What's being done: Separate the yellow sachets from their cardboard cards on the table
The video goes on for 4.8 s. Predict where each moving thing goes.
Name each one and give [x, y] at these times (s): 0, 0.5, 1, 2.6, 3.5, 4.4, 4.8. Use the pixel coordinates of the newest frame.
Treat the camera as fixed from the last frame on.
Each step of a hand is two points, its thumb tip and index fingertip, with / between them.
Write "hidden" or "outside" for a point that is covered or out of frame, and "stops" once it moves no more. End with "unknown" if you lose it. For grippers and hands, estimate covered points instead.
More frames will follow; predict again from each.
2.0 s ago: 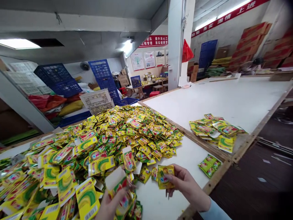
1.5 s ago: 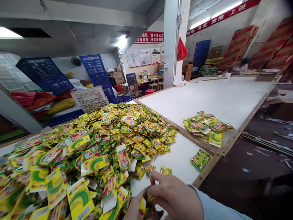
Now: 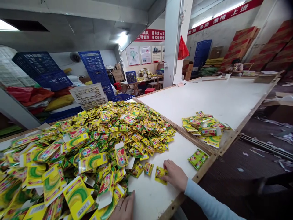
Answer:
bunch of yellow sachets: [161, 175] [156, 175] [149, 177] [147, 183] hidden hidden hidden
right hand: [163, 177]/[164, 170] [159, 173]/[163, 175] [153, 177]/[156, 170] [149, 187]/[144, 186] [158, 206]/[157, 218] [150, 163]/[152, 159] [143, 161]/[148, 162]

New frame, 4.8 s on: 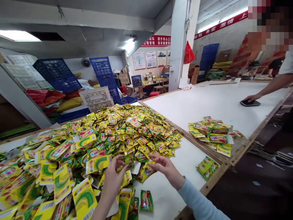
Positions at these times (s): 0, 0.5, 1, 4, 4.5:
bunch of yellow sachets: [151, 164] [146, 174] [164, 174] [163, 183] [166, 184]
left hand: [127, 164]/[124, 157] [141, 174]/[127, 156] [130, 209]/[118, 187] unknown
right hand: [149, 167]/[155, 167] [146, 171]/[148, 162] [164, 175]/[164, 177] [163, 183]/[164, 181] [164, 186]/[166, 183]

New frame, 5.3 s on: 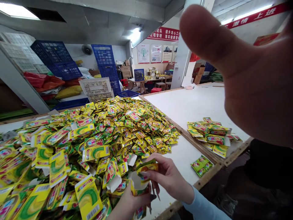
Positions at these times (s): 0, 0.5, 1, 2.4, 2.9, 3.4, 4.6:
bunch of yellow sachets: [147, 169] [141, 186] hidden hidden hidden hidden hidden
yellow cardboard box: [139, 188] [137, 199] [145, 212] hidden hidden hidden hidden
bunch of green and yellow sachets: [138, 192] [138, 192] [138, 192] [151, 175] [151, 176] [148, 183] [161, 175]
yellow cardboard box: hidden hidden hidden [118, 171] [118, 171] [118, 171] [131, 169]
left hand: [154, 196]/[148, 192] [151, 213]/[147, 202] outside/[156, 186] [138, 168]/[139, 164] [142, 183]/[142, 176] [148, 188]/[148, 180] [126, 169]/[132, 154]
right hand: [145, 174]/[146, 171] [147, 187]/[144, 184] unknown

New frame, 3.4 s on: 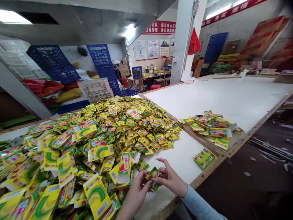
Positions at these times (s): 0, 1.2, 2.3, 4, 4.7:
bunch of green and yellow sachets: [153, 177] [167, 174] [147, 186] hidden hidden
yellow cardboard box: [125, 168] [136, 165] [134, 195] [132, 215] hidden
left hand: [153, 182]/[152, 175] [130, 166]/[135, 151] [157, 197]/[153, 186] unknown
right hand: [156, 178]/[157, 170] [164, 170]/[166, 168] [155, 184]/[149, 181] [155, 210]/[150, 207] [165, 145]/[161, 137]

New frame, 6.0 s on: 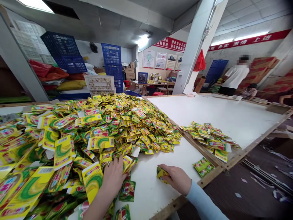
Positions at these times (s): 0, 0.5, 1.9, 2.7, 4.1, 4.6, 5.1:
bunch of yellow sachets: [163, 174] [166, 161] hidden hidden hidden hidden hidden
yellow cardboard box: [126, 165] [136, 178] [152, 194] hidden hidden hidden hidden
bunch of yellow sachets: hidden hidden hidden [159, 147] [160, 176] [159, 175] [157, 170]
yellow cardboard box: [129, 167] [129, 167] [129, 167] [129, 167] [129, 167] [140, 162] [144, 169]
left hand: [123, 170]/[121, 156] [150, 177]/[145, 175] [155, 217]/[155, 167] [120, 193]/[132, 173] [146, 190]/[149, 176] [143, 167]/[140, 165] [139, 175]/[141, 161]
right hand: [164, 176]/[161, 172] [163, 165]/[163, 162] [163, 200]/[160, 200] [160, 152]/[155, 149] [161, 175]/[161, 169] [158, 176]/[158, 173] [159, 169]/[157, 167]

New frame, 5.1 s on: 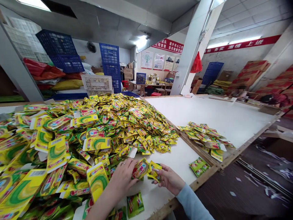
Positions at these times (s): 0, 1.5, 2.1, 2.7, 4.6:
bunch of yellow sachets: [154, 171] [146, 174] hidden hidden hidden
yellow cardboard box: [140, 169] [138, 185] [139, 191] [176, 145] hidden
left hand: [135, 176]/[138, 162] [152, 196]/[148, 188] [147, 217]/[145, 202] [139, 179]/[139, 167] unknown
right hand: [156, 170]/[154, 168] [147, 179]/[142, 178] [144, 188]/[143, 194] [184, 147]/[180, 148] [159, 150]/[160, 146]

